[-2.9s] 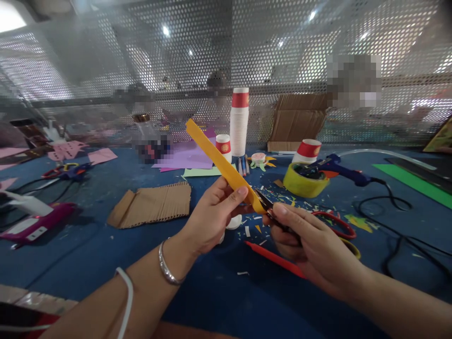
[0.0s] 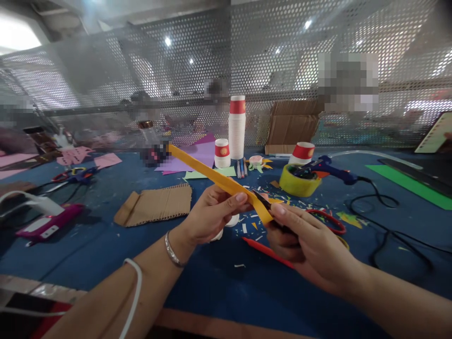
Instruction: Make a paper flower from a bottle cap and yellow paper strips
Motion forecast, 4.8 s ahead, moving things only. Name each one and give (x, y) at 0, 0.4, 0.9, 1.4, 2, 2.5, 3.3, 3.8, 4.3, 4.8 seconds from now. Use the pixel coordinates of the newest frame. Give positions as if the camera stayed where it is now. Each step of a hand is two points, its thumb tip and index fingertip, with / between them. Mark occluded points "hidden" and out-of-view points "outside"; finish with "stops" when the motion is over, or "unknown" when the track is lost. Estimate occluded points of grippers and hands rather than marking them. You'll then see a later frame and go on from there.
yellow paper strip: (223, 181) (222, 184) (229, 180) (240, 190) (243, 188) (249, 196) (258, 206) (259, 207) (256, 208) (255, 207)
left hand: (250, 195)/(252, 195) (253, 199)/(254, 201) (246, 189)/(245, 188) (257, 199)/(258, 199) (245, 185)/(245, 184) (253, 194)/(255, 198) (262, 210)/(263, 209) (259, 206)/(257, 203) (255, 210)/(255, 205) (255, 209)/(256, 205)

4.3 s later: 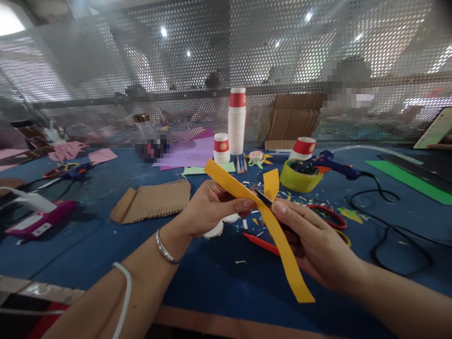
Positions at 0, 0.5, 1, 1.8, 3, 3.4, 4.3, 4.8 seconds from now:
yellow paper strip: (259, 203) (257, 202) (253, 199) (247, 201) (259, 203) (260, 203) (257, 204) (253, 206)
black thread snips: (270, 203) (267, 204) (267, 206) (261, 210) (269, 207) (270, 207) (269, 208) (267, 211)
left hand: (258, 205)/(258, 200) (258, 204)/(259, 200) (251, 197)/(250, 196) (252, 207)/(250, 201) (265, 207)/(260, 207) (264, 207)/(260, 205) (262, 208)/(257, 206) (254, 205)/(251, 203)
right hand: (272, 202)/(278, 222) (267, 200)/(274, 223) (266, 199)/(273, 221) (262, 205)/(272, 226) (268, 201)/(277, 224) stops

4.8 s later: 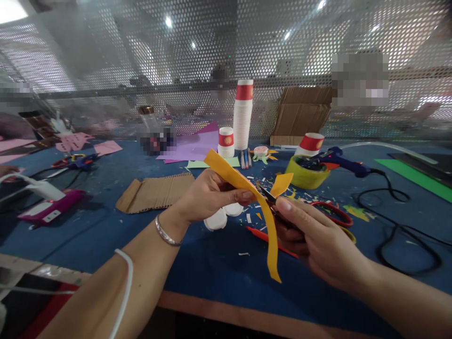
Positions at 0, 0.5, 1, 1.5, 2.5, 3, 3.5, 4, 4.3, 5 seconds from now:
yellow paper strip: (260, 198) (259, 197) (264, 198) (264, 201) (267, 203) (269, 203) (269, 203) (269, 203) (269, 203) (273, 203)
left hand: (261, 197)/(258, 195) (262, 200)/(259, 195) (268, 203)/(265, 199) (271, 206)/(266, 202) (261, 192)/(258, 191) (262, 193)/(258, 191) (265, 191)/(260, 192) (266, 194)/(260, 193) (261, 189)/(260, 190) (261, 192)/(264, 189)
right hand: (274, 196)/(282, 222) (270, 198)/(282, 223) (273, 198)/(286, 227) (273, 199)/(285, 226) (272, 197)/(286, 225) (273, 197)/(286, 224) (273, 197)/(288, 225) (273, 197)/(289, 225) (272, 194)/(286, 222) (278, 195)/(293, 224)

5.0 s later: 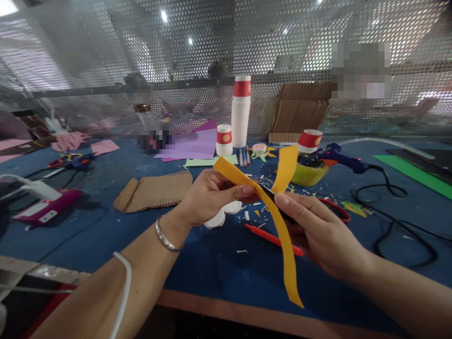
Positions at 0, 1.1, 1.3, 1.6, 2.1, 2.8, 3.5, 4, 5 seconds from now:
left hand: (258, 190)/(260, 187) (269, 201)/(266, 197) (266, 196)/(265, 184) (255, 184)/(256, 184) (263, 192)/(259, 190) (260, 187)/(260, 185) (256, 186)/(255, 184) (255, 190)/(254, 186) (264, 199)/(259, 196)
right hand: (274, 193)/(290, 222) (270, 194)/(280, 221) (270, 191)/(273, 217) (270, 190)/(280, 218) (270, 192)/(278, 220) (274, 190)/(281, 217) (275, 190)/(283, 217) (273, 193)/(278, 219) (269, 195)/(278, 222)

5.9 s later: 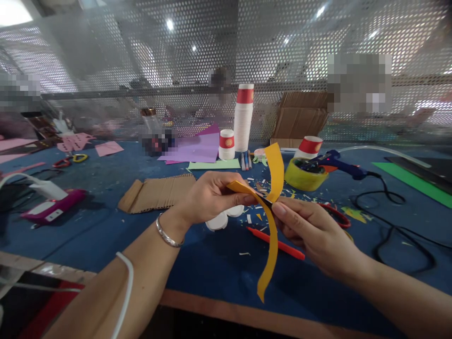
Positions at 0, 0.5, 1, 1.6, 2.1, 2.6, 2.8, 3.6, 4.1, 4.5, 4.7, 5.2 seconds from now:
black thread snips: (270, 203) (269, 204) (274, 201) (271, 202) (274, 202) (274, 201) (274, 201) (277, 201) (279, 204) stops
left hand: (259, 202)/(259, 198) (263, 207)/(262, 202) (265, 201)/(263, 190) (263, 201)/(263, 198) (268, 204)/(273, 199) (269, 205)/(272, 201) (268, 205)/(272, 201) (265, 195)/(268, 199) (270, 204)/(285, 200) (268, 205)/(266, 218) (268, 204)/(260, 221) (270, 201)/(257, 218)
right hand: (272, 203)/(286, 228) (270, 203)/(287, 229) (273, 198)/(286, 225) (271, 201)/(283, 227) (276, 200)/(283, 227) (273, 200)/(276, 224) (275, 200)/(277, 223) (277, 194)/(277, 219) (280, 194)/(281, 223) (276, 196)/(280, 222) (271, 199)/(285, 225) (273, 193)/(280, 218)

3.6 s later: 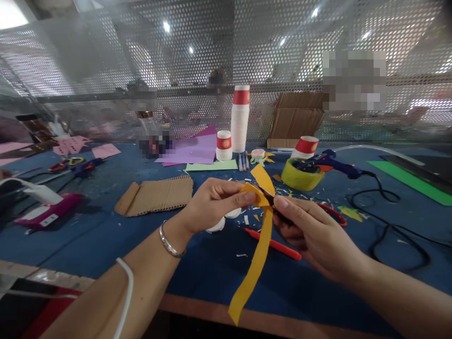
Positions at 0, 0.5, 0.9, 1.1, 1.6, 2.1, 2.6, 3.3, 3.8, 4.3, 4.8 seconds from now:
yellow paper strip: (268, 210) (267, 213) (267, 213) (268, 214) (266, 212) (265, 213) (267, 214) (235, 188) (234, 184) (254, 184) (247, 177)
black thread snips: (273, 202) (274, 206) (272, 207) (271, 205) (274, 206) (269, 210) (270, 211) (264, 223) (254, 238) (255, 245) (255, 245)
left hand: (260, 197)/(264, 201) (265, 205)/(280, 201) (264, 206)/(262, 219) (263, 206)/(256, 223) (265, 203)/(253, 219) (262, 207)/(253, 222) (264, 208)/(237, 223) (228, 169)/(229, 176) (220, 163)/(217, 172) (247, 176)/(243, 184) (222, 168)/(221, 171)
right hand: (272, 196)/(272, 220) (274, 196)/(277, 224) (271, 197)/(276, 223) (266, 200)/(280, 226) (268, 195)/(275, 219) (263, 203)/(283, 226) (265, 201)/(285, 228) (251, 221)/(269, 234) (251, 234)/(257, 241) (259, 201)/(269, 213) (269, 190)/(274, 206)

